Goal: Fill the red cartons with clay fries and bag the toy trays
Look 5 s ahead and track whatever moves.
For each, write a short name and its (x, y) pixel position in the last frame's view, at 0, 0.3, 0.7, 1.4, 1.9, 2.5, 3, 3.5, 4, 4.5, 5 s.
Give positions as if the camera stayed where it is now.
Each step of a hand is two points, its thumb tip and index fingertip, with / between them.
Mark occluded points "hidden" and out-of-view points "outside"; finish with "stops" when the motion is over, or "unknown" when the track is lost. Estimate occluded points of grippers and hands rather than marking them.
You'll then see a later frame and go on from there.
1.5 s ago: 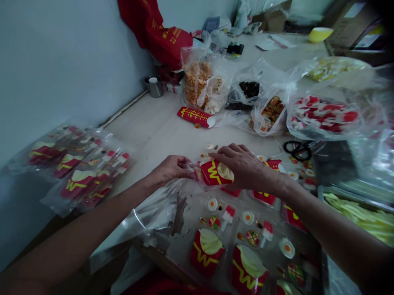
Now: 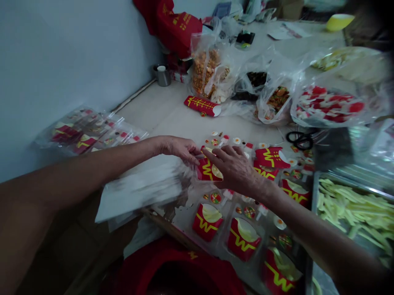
clear toy tray with red fries carton: (223, 170) (222, 154) (221, 152) (221, 153) (217, 142) (197, 139) (100, 129) (90, 131) stops
clear toy tray with red fries carton: (211, 149) (211, 149) (211, 149) (211, 149) (211, 149) (211, 149) (211, 149) (211, 149) (204, 143) (204, 136) (220, 129)
clear plastic packaging bag: (185, 170) (193, 144) (191, 136) (201, 141) (207, 140) (197, 139) (100, 129) (90, 131) stops
clear plastic packaging bag: hidden hidden hidden hidden hidden hidden hidden (146, 187) (144, 186) (145, 169) (152, 175)
left hand: (198, 169)/(205, 162) (207, 138)/(212, 128) (207, 151)/(207, 141) (207, 139)/(207, 137) (213, 149)/(214, 149) (220, 162)/(220, 148) (118, 139)/(113, 115) (156, 168)/(152, 157) (159, 162)/(155, 161) (163, 144)/(161, 148) (180, 146)/(173, 147)
right hand: (216, 179)/(204, 151) (207, 161)/(216, 138) (217, 173)/(230, 145) (219, 177)/(233, 156) (217, 165)/(232, 145) (219, 156)/(223, 162) (193, 133)/(192, 134) (222, 152)/(218, 145) (212, 154)/(199, 142) (204, 149)/(191, 130) (213, 144)/(208, 114)

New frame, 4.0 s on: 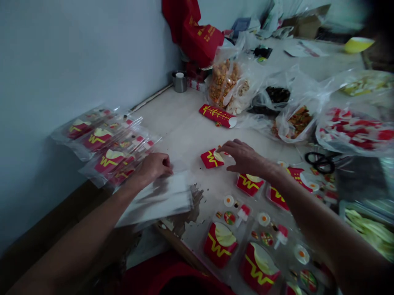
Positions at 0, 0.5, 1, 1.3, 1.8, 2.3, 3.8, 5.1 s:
clear toy tray with red fries carton: (222, 156) (221, 148) (244, 146) (246, 145) (234, 152) (234, 177) (219, 148) (195, 141)
clear plastic packaging bag: (155, 195) (158, 177) (169, 187) (174, 189) (173, 187) (177, 190) (205, 137) (194, 140)
left hand: (171, 170)/(167, 169) (178, 152)/(174, 155) (198, 157)/(189, 157) (208, 164)/(197, 162) (208, 162)/(199, 152) (207, 171)/(207, 166) (208, 141)/(208, 142) (208, 171)/(218, 142)
right hand: (227, 168)/(215, 154) (219, 161)/(207, 139) (232, 159)/(231, 127) (233, 155)/(236, 124) (223, 165)/(225, 137) (228, 190)/(216, 162) (212, 165)/(222, 151) (219, 149)/(216, 151)

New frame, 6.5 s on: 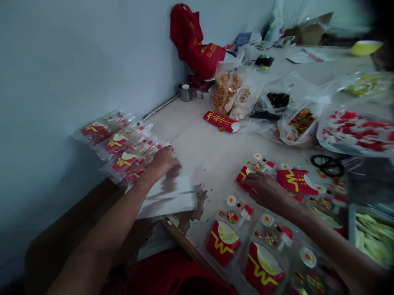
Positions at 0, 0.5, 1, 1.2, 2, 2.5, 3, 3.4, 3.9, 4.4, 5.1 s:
clear toy tray with red fries carton: (254, 172) (254, 173) (246, 161) (243, 153) (255, 148) (250, 155) (243, 166) (240, 177) (234, 171) (229, 160) (226, 160)
clear plastic packaging bag: (165, 195) (163, 193) (169, 179) (171, 180) (186, 190) (185, 192) (179, 193) (181, 190) (193, 165) (203, 149) (214, 154)
left hand: (179, 166)/(173, 154) (185, 171)/(181, 172) (188, 156)/(187, 159) (195, 158)/(190, 158) (217, 165)/(208, 164) (221, 177)/(213, 164) (211, 169)/(209, 161) (211, 171)/(210, 162) (222, 157)/(229, 151) (216, 157)/(218, 151) (223, 155)/(223, 155)
right hand: (253, 189)/(242, 187) (258, 181)/(236, 163) (241, 173)/(231, 147) (235, 167)/(233, 137) (243, 160)/(245, 128) (240, 164)/(241, 136) (237, 174)/(231, 147) (239, 189)/(225, 163) (226, 180)/(229, 157) (227, 178)/(238, 162) (227, 176)/(237, 160)

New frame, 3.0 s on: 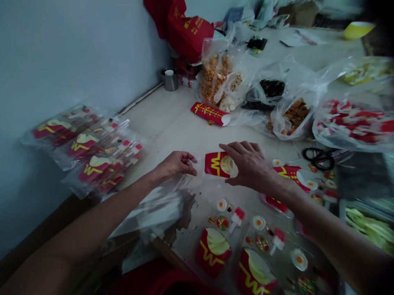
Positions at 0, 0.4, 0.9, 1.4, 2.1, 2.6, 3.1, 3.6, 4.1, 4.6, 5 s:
clear toy tray with red fries carton: (233, 166) (231, 178) (224, 171) (220, 158) (218, 159) (208, 148) (179, 146) (70, 139) (77, 139) stops
clear plastic packaging bag: (163, 199) (166, 196) (180, 167) (191, 146) (205, 153) (209, 148) (179, 146) (70, 139) (77, 139) stops
clear plastic packaging bag: hidden hidden hidden hidden hidden hidden hidden hidden (139, 211) (145, 204) (152, 197)
left hand: (198, 172)/(196, 162) (197, 174)/(197, 163) (210, 157)/(217, 149) (203, 156)/(206, 149) (211, 153)/(211, 153) (206, 150)/(208, 151) (213, 165)/(217, 158) (105, 148)/(100, 121) (158, 185)/(154, 171) unknown
right hand: (226, 176)/(220, 146) (228, 192)/(213, 163) (215, 182)/(218, 156) (216, 179)/(228, 160) (216, 178)/(227, 159) (223, 159)/(228, 154) (210, 158)/(213, 160) (142, 132)/(152, 132) (238, 172)/(238, 170) (284, 183)/(283, 186) (297, 196)/(289, 159)

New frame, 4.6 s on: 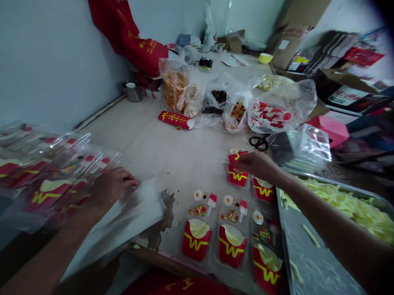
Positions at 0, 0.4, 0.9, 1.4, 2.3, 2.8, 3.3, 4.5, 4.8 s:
clear toy tray with red fries carton: (238, 170) (238, 170) (238, 170) (238, 170) (214, 138) (225, 140) (227, 147) (211, 170) (203, 168)
empty red fries carton: (241, 160) (241, 161) (236, 153) (206, 135) stops
clear plastic packaging bag: (121, 216) (127, 205) (141, 190) (138, 190) (149, 190) (164, 190) (167, 191) (157, 187) (166, 167)
right hand: (237, 165)/(238, 167) (248, 173)/(238, 148) (236, 163)/(230, 148) (244, 171)/(222, 154) (209, 154)/(204, 124) (219, 156)/(216, 126) (221, 156)/(218, 130) (210, 180)/(197, 157) (199, 179)/(193, 156)

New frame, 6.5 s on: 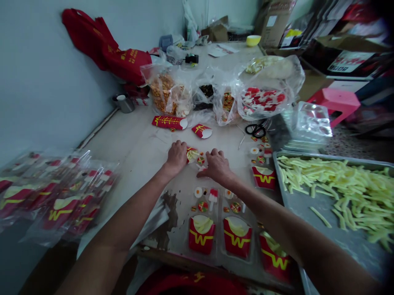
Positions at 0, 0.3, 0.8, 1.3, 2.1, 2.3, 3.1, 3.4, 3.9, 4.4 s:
clear toy tray with red fries carton: (197, 157) (197, 157) (196, 157) (198, 158) (174, 154) (161, 169) (70, 189) stops
clear toy tray with red fries carton: (263, 170) (263, 170) (263, 170) (263, 170) (263, 170) (263, 170) (263, 170) (263, 170) (263, 170) (256, 165)
clear plastic packaging bag: (177, 152) (179, 151) (180, 151) (183, 152) (174, 154) (161, 169) (70, 189) stops
clear plastic packaging bag: hidden hidden hidden hidden hidden hidden (120, 234) (129, 229) (148, 199) hidden
left hand: (184, 153)/(185, 150) (186, 152)/(185, 149) (184, 152)/(184, 149) (191, 153)/(190, 153) (193, 159)/(194, 158) (175, 181)/(171, 149) (115, 195)/(114, 183) (146, 196)/(143, 197) (163, 157)/(164, 158) unknown
right hand: (198, 175)/(206, 159) (198, 175)/(206, 159) (199, 176)/(206, 159) (199, 175)/(206, 159) (193, 160)/(196, 168) (182, 159)/(184, 163) (192, 156)/(194, 154) (235, 153)/(236, 152) (257, 156)/(247, 154) (261, 174)/(240, 163)

